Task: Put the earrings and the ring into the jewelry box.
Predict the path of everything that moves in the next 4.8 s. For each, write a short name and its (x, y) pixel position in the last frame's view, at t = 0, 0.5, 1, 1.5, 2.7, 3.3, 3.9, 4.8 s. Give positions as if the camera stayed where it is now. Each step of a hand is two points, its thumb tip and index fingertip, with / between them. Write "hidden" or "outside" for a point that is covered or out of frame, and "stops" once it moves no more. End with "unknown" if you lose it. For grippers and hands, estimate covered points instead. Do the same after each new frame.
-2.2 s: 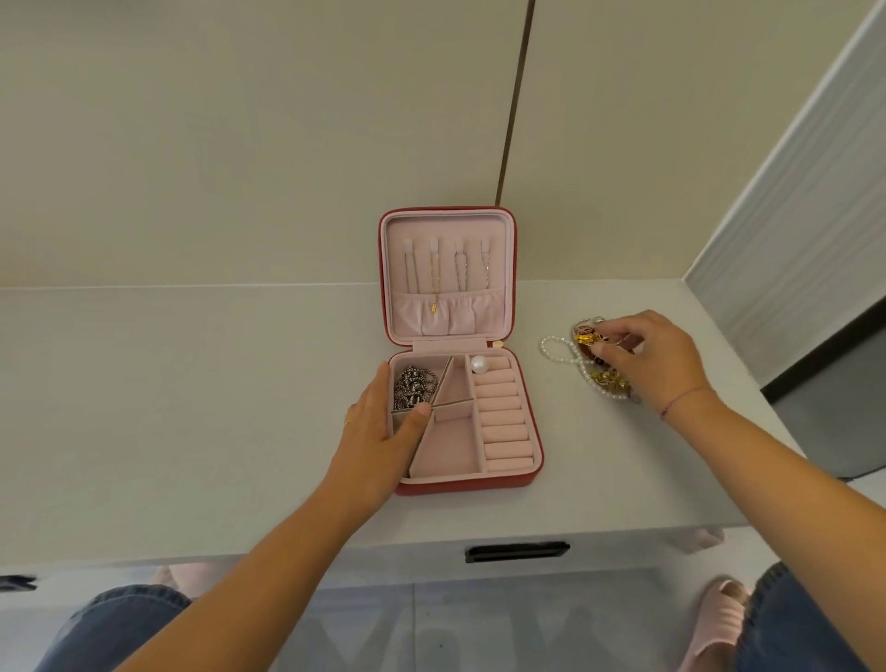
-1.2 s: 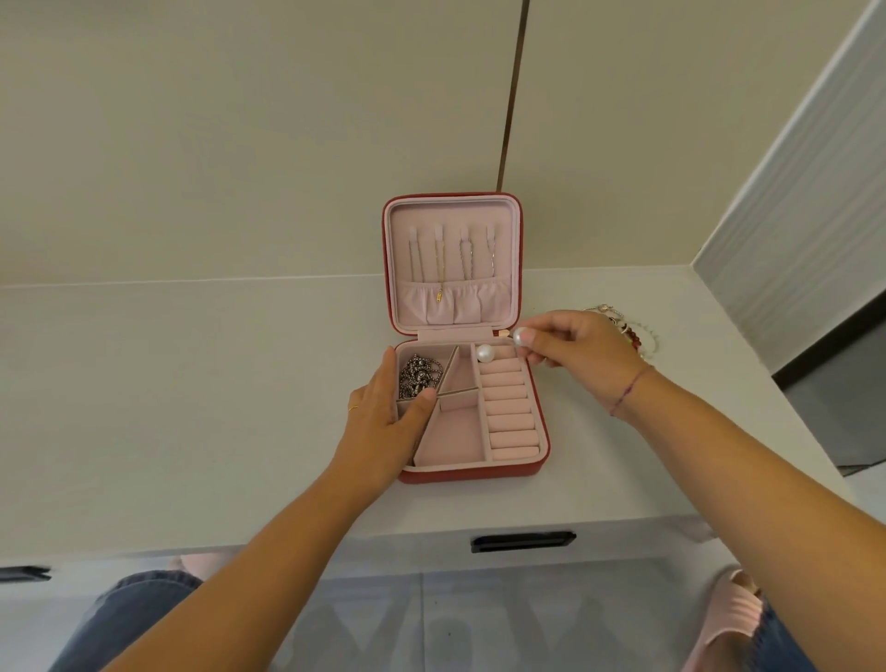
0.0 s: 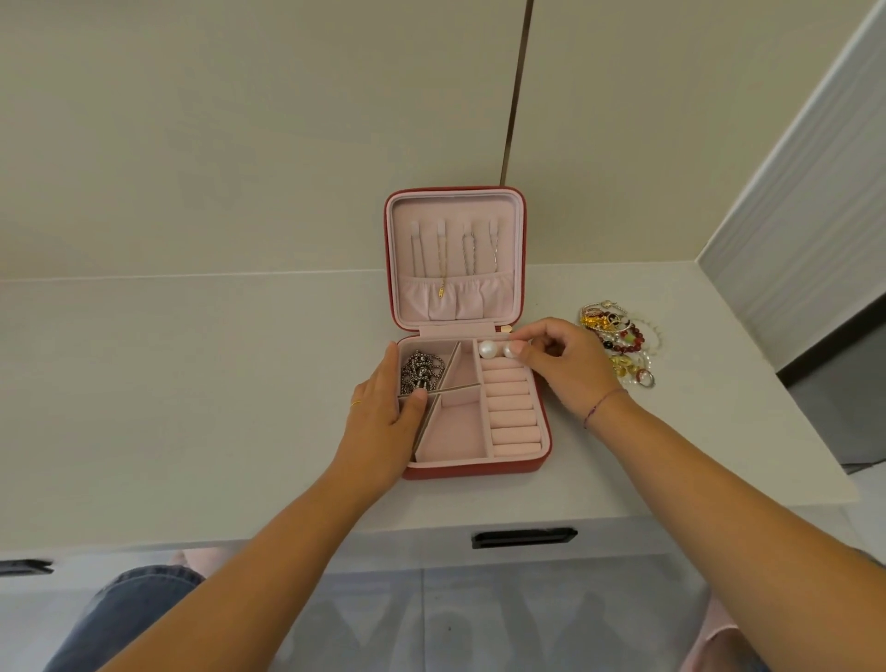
yellow flower earring: (590, 319) (589, 317) (578, 309) (488, 363) stops
yellow flower earring: (605, 324) (605, 324) (605, 324) (605, 324) (605, 324) (610, 316) (551, 327) (510, 364)
right hand: (513, 341)/(508, 335) (590, 319)/(587, 304) (577, 313)/(572, 304) (489, 364)/(489, 354) (605, 310)/(605, 302) (611, 313)/(610, 306) (554, 337)/(557, 320) (518, 360)/(516, 352)

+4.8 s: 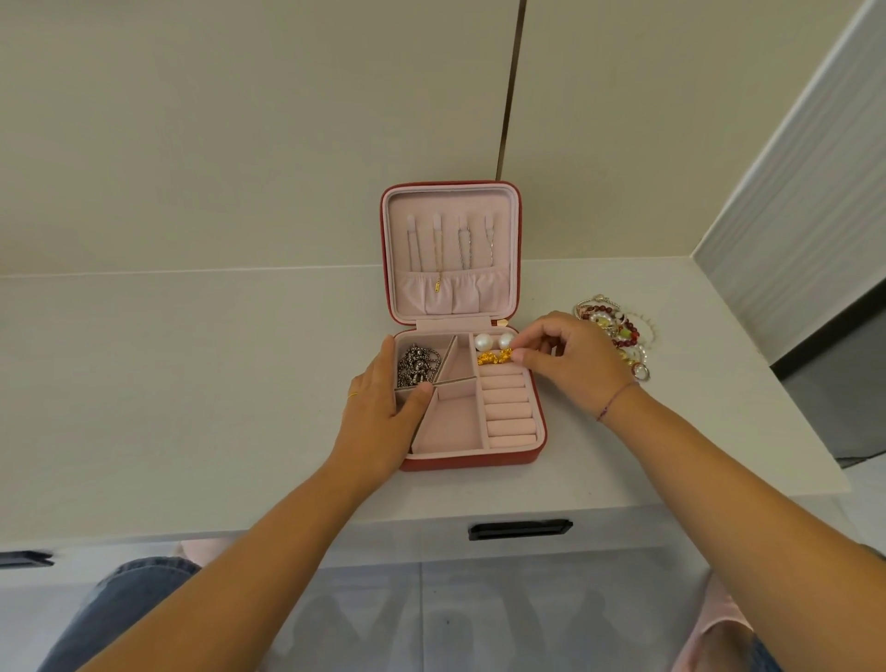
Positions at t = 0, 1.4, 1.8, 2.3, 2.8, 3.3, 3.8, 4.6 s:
cross-shaped earring: hidden hidden (615, 323) (605, 323) (492, 370) (495, 374) (490, 371) (492, 384)
right hand: (513, 353)/(511, 345) (597, 324)/(596, 319) (620, 323)/(610, 311) (605, 327)/(603, 318) (481, 375)/(496, 377) (502, 358)/(498, 356) (498, 370)/(494, 368) (504, 381)/(490, 376)

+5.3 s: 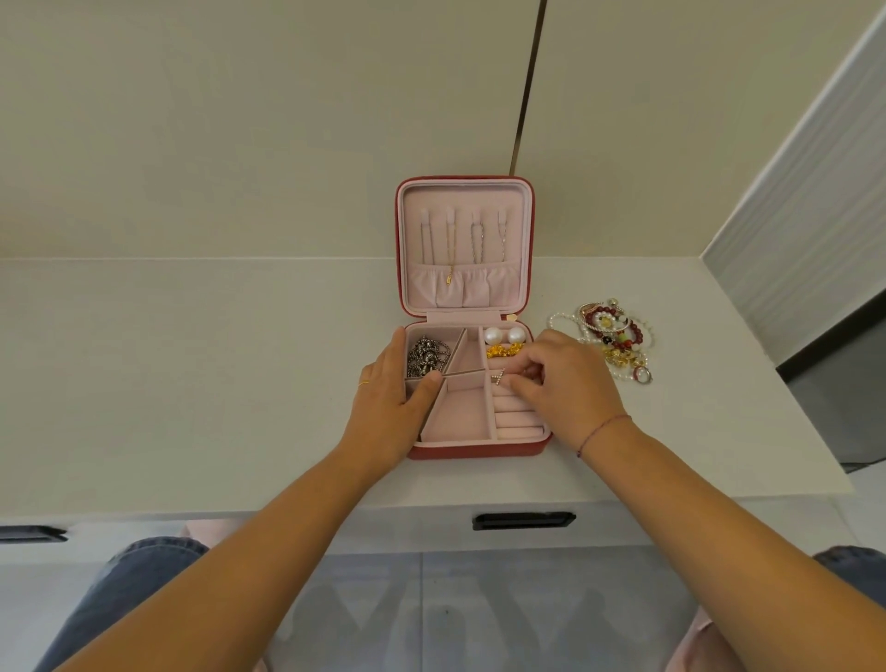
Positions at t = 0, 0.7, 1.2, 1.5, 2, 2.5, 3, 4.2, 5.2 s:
silver and red ring: (642, 376) (642, 376) (642, 376) (642, 376) (642, 368) (620, 391) stops
small gold stud earring: hidden hidden hidden hidden hidden hidden (612, 362) (511, 396) (505, 393)
right hand: (501, 375)/(506, 375) (513, 374)/(505, 363) (489, 369)/(500, 369) (494, 368)/(522, 371) (634, 358)/(648, 354) (611, 374)/(621, 384) (608, 367)/(616, 360) (518, 395)/(517, 394) (508, 398)/(496, 384)

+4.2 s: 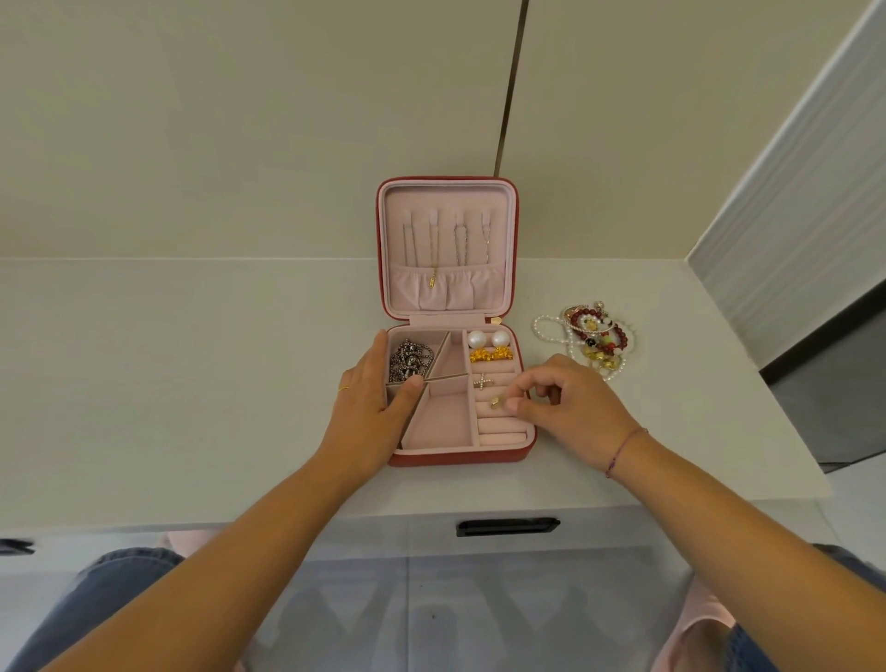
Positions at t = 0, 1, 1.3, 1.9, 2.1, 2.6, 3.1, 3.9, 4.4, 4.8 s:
small gold stud earring: (494, 402) (488, 398) (491, 394) (502, 400) (501, 399) (495, 400) (500, 395) (477, 364) (482, 367) (477, 372)
right hand: (501, 400)/(500, 400) (491, 403)/(479, 389) (496, 397)/(489, 389) (498, 404)/(487, 385) (497, 403)/(489, 389) (499, 389)/(485, 388) (500, 404)/(489, 388) (480, 365)/(471, 355) (498, 362)/(482, 353) (504, 361)/(479, 367)

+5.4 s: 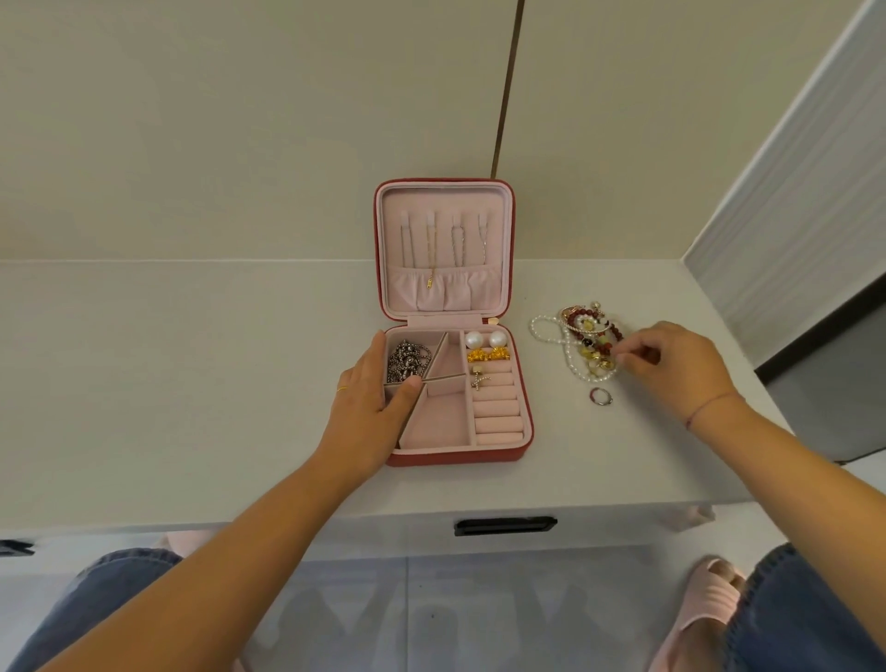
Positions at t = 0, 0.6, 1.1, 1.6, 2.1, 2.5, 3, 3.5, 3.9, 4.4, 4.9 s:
small gold stud earring: hidden hidden hidden hidden (575, 350) (578, 342) (499, 372) stops
left hand: (418, 368)/(411, 328) (416, 366)/(408, 322) (419, 366)/(404, 319) (419, 366)/(406, 319) (418, 366)/(395, 319) (418, 367)/(399, 320) (417, 367)/(401, 319) (418, 368)/(399, 320) (419, 366)/(398, 320) (419, 366)/(405, 318) (421, 366)/(409, 327)
right hand: (619, 356)/(609, 355) (596, 367)/(598, 356) (586, 351)/(582, 337) (576, 350)/(581, 348) (571, 352)/(573, 350) (584, 346)/(581, 345) (498, 370)/(498, 369) (496, 365)/(496, 361) (499, 364)/(499, 363) (582, 316)/(579, 311) (583, 374)/(582, 360)

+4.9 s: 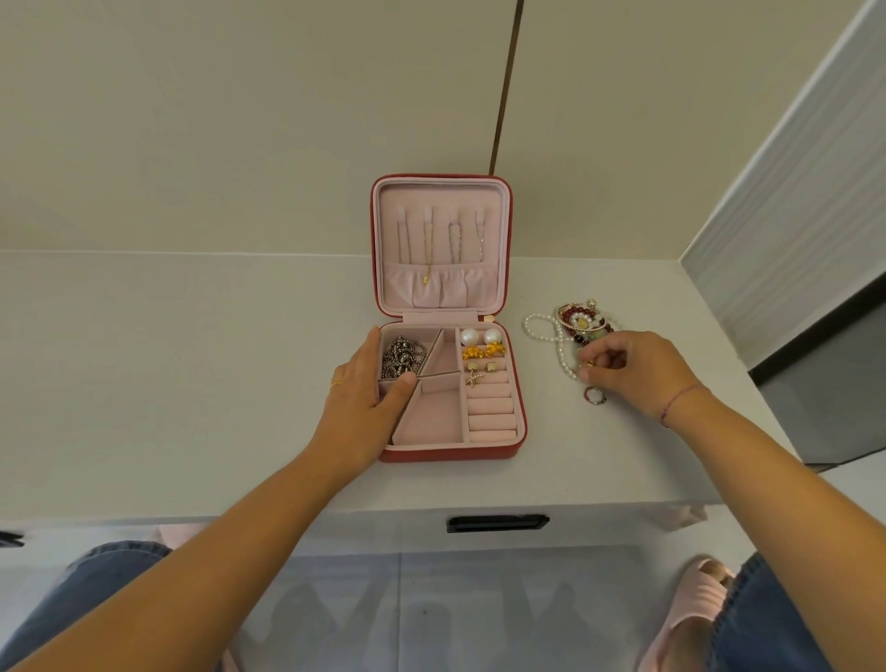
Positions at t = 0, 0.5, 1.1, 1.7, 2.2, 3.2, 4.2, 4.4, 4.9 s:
cross-shaped earring: (584, 364) (583, 366) (583, 352) (524, 363) (496, 389) (485, 383) (494, 378) stops
right hand: (578, 373)/(576, 359) (585, 374)/(575, 359) (585, 357)/(588, 345) (529, 366)/(517, 353) (506, 384)/(489, 381) (479, 390)/(496, 377) (500, 380)/(489, 355) (500, 374)/(506, 365) (502, 373)/(499, 373)

